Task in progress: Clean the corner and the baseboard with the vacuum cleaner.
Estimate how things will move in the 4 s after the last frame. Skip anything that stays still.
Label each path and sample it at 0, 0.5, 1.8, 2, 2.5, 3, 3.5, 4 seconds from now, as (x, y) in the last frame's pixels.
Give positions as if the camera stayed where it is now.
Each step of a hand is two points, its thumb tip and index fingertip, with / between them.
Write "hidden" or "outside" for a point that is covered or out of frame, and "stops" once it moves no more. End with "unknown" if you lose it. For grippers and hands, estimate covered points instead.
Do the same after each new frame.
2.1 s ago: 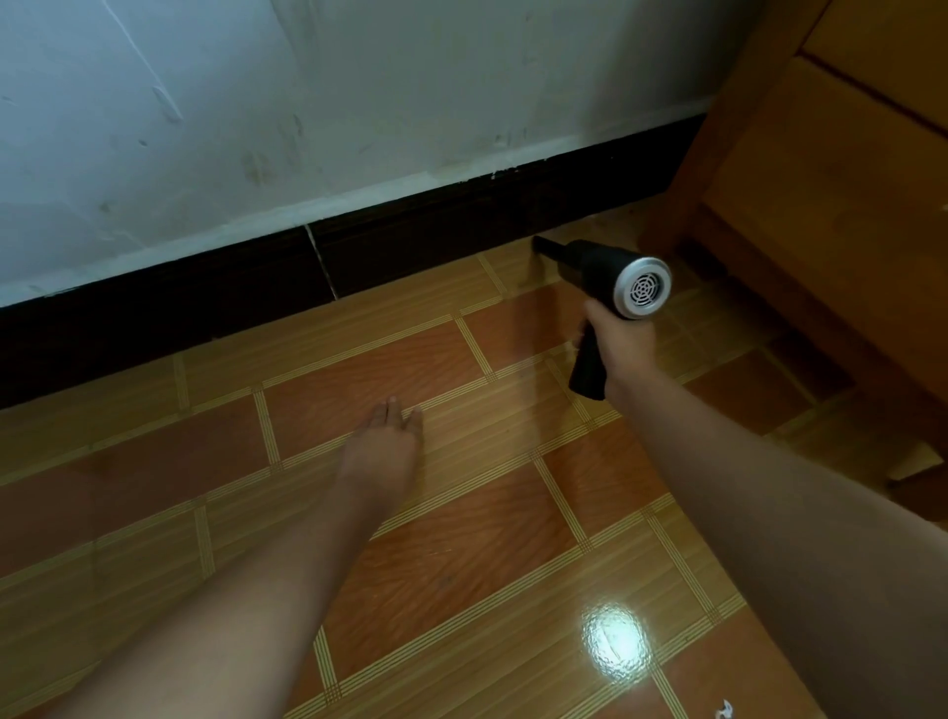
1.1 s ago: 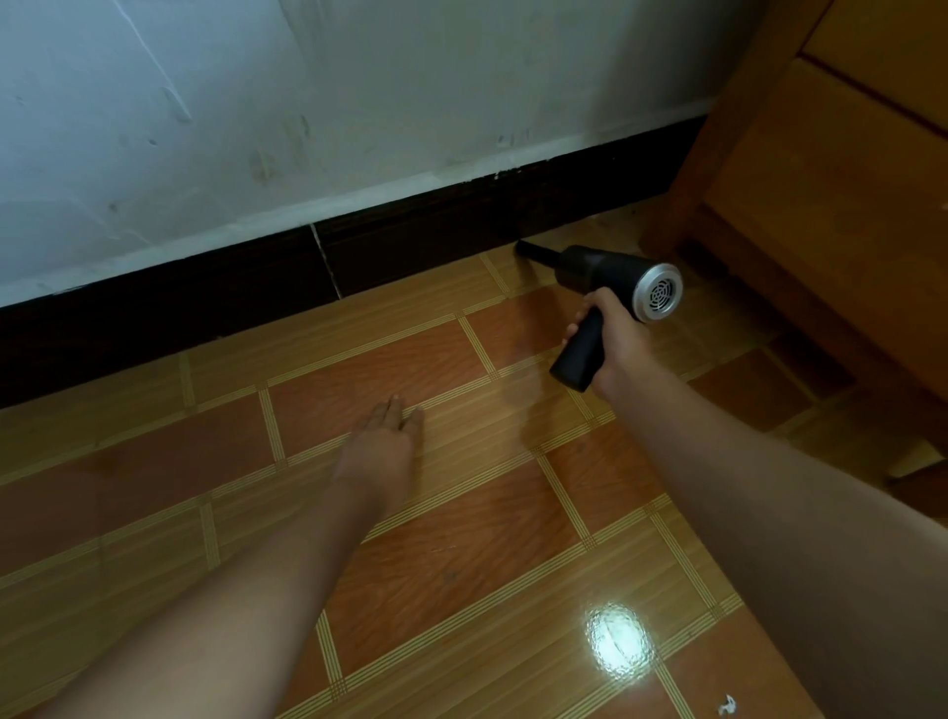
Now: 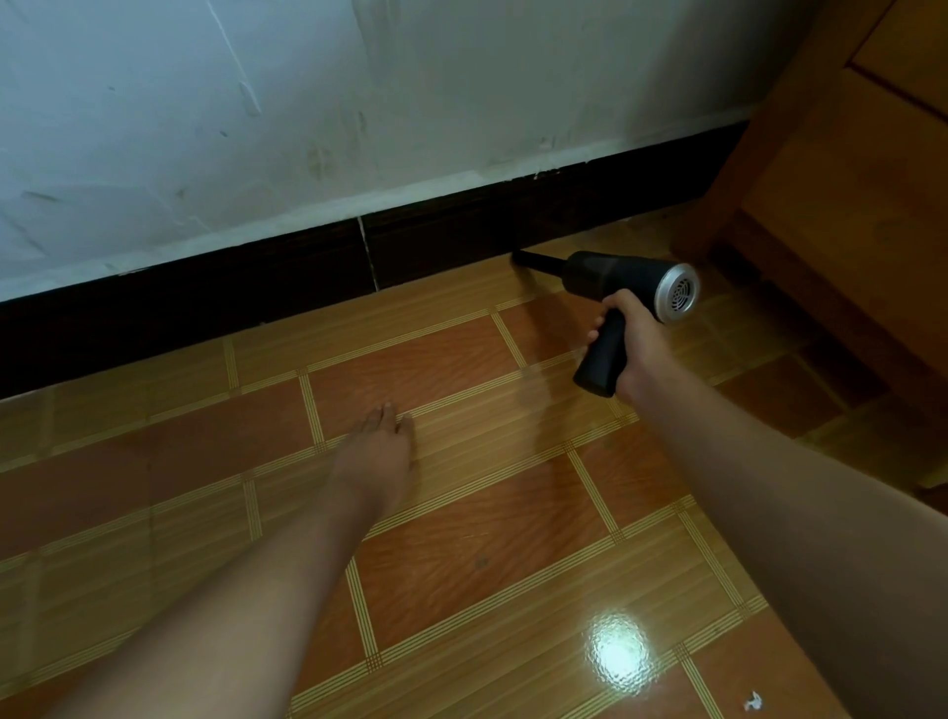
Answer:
black handheld vacuum cleaner: (616, 280) (640, 271) (539, 293) (561, 289) (602, 280) (627, 270) (641, 264) (614, 281)
left hand: (410, 448)/(405, 400) (412, 445)/(407, 398) (391, 467)/(388, 407) (393, 464)/(388, 406) stops
right hand: (593, 304)/(599, 313) (612, 294)/(618, 299) (522, 323)/(526, 330) (542, 318)/(545, 323) (582, 305)/(587, 310) (605, 293)/(608, 299) (613, 284)/(618, 287) (589, 305)/(594, 311)

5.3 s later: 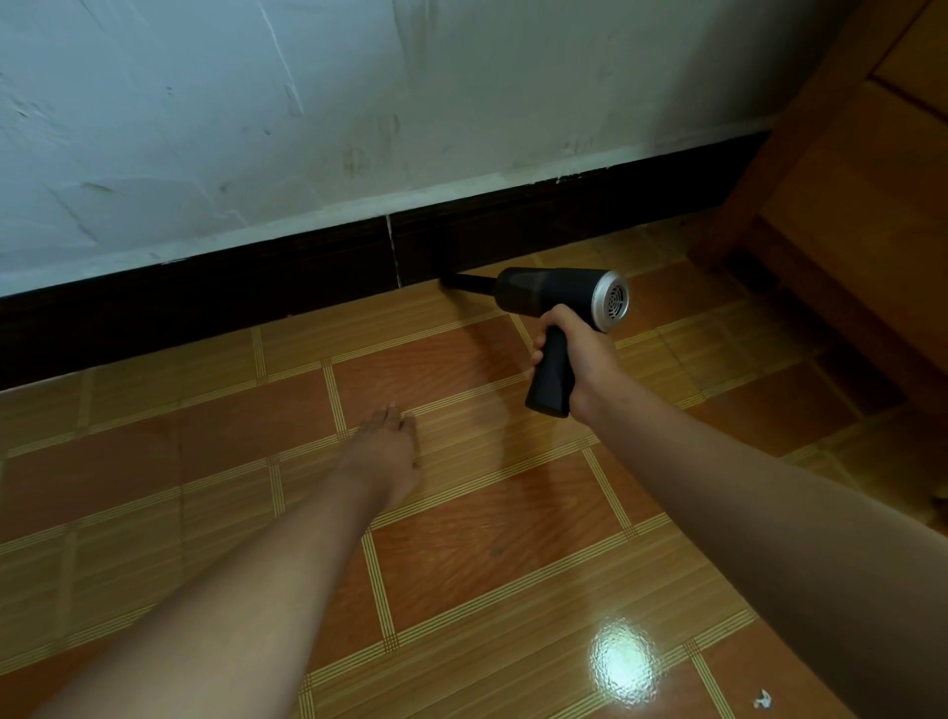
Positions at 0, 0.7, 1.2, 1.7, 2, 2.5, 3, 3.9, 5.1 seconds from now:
black handheld vacuum cleaner: (550, 292) (639, 272) (656, 266) (663, 265) (678, 264) (696, 277) (695, 267) (667, 266) (674, 246)
left hand: (416, 453)/(407, 398) (416, 454)/(405, 399) (417, 453)/(408, 398) (417, 444)/(418, 398) (462, 439)/(475, 384) (473, 426)/(488, 380) (474, 423)/(492, 381) (469, 424)/(492, 377) (424, 448)/(428, 393)
right hand: (532, 324)/(535, 328) (615, 294)/(615, 299) (629, 286)/(636, 295) (637, 286)/(642, 293) (650, 283)/(655, 291) (664, 292)/(670, 298) (664, 282)/(668, 287) (634, 283)/(637, 287) (639, 264)/(645, 275)

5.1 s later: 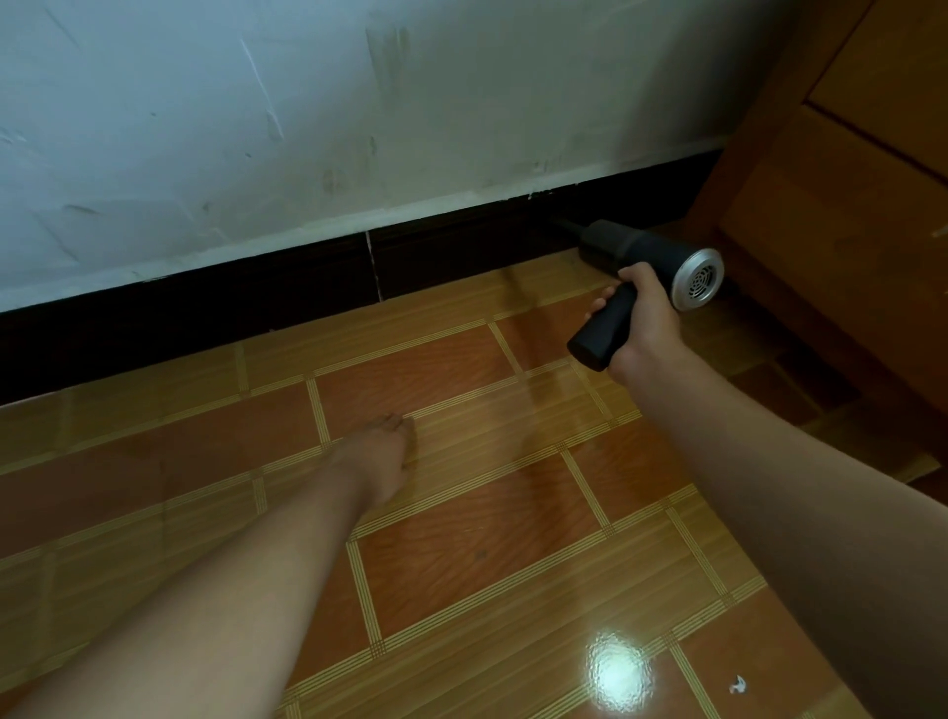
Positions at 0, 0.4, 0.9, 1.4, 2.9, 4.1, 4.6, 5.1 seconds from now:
black handheld vacuum cleaner: (635, 256) (600, 283) (545, 303) (555, 310) hidden hidden hidden hidden
left hand: (407, 456)/(411, 402) (392, 474)/(400, 418) (386, 472)/(391, 419) (373, 440)/(373, 450) unknown
right hand: (604, 273)/(610, 283) (577, 303)/(579, 309) (528, 326)/(531, 334) (548, 324)/(548, 340) unknown

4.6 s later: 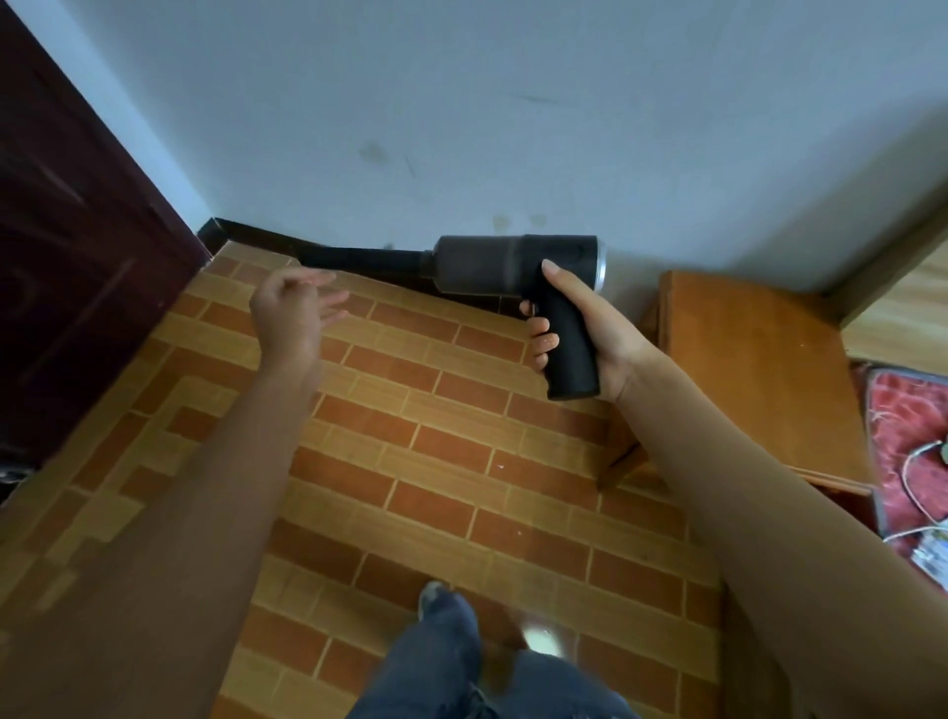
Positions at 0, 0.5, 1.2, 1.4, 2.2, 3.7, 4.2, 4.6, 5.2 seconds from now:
black handheld vacuum cleaner: (511, 267) (487, 445) outside outside outside outside outside outside outside
left hand: (309, 292)/(324, 274) (224, 530)/(231, 512) outside unknown
right hand: (534, 262)/(528, 312) (522, 437)/(522, 481) outside outside outside outside outside outside outside

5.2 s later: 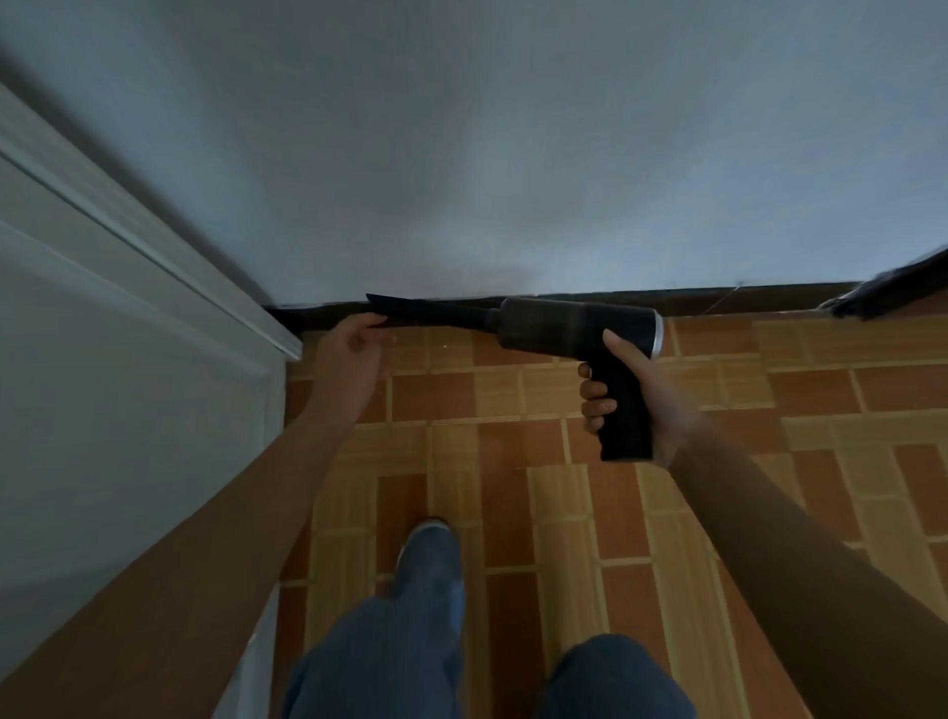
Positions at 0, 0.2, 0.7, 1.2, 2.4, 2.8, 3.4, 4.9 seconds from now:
black handheld vacuum cleaner: (570, 331) (538, 366) (522, 397) (531, 386) (513, 385) (510, 383) (483, 388) (432, 380)
left hand: (369, 338)/(384, 314) (394, 374)/(397, 346) (428, 424)/(422, 404) (433, 434)/(413, 395) (433, 437)/(413, 396) (422, 440)/(399, 398) (403, 453)/(376, 417) (403, 458)/(369, 420)
right hand: (595, 338)/(586, 376) (556, 373)/(548, 400) (532, 403)/(526, 422) (534, 393)/(526, 405) (514, 398)/(514, 403) (508, 399)/(513, 400) (483, 415)/(491, 404) (435, 405)/(444, 382)

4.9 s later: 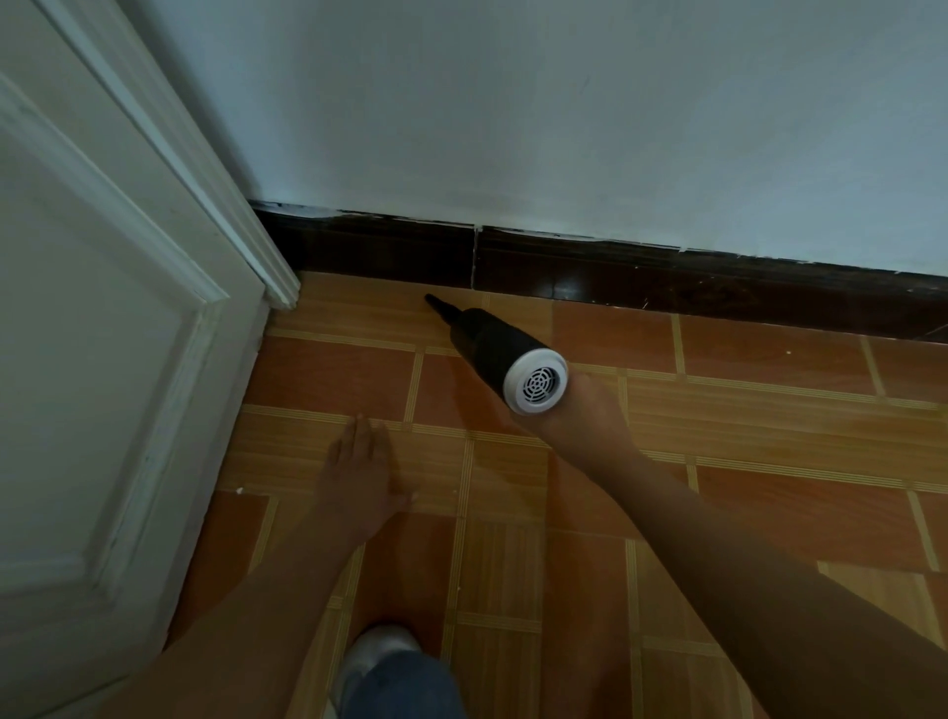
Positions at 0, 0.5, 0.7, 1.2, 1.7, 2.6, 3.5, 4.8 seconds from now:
black handheld vacuum cleaner: (499, 351) (481, 338) (490, 340) (446, 333) (456, 339) (462, 348) (539, 369) (459, 354)
left hand: (420, 484)/(377, 413) (413, 488)/(379, 414) (412, 489)/(379, 414) (412, 491)/(380, 416) (412, 490)/(378, 414) (412, 490)/(379, 416) (421, 492)/(377, 419) (428, 494)/(400, 414)
right hand: (500, 396)/(517, 360) (481, 384)/(505, 342) (492, 385)/(513, 338) (446, 381)/(466, 335) (467, 382)/(482, 347) (474, 393)/(487, 350) (554, 408)/(568, 375) (475, 395)/(485, 350)

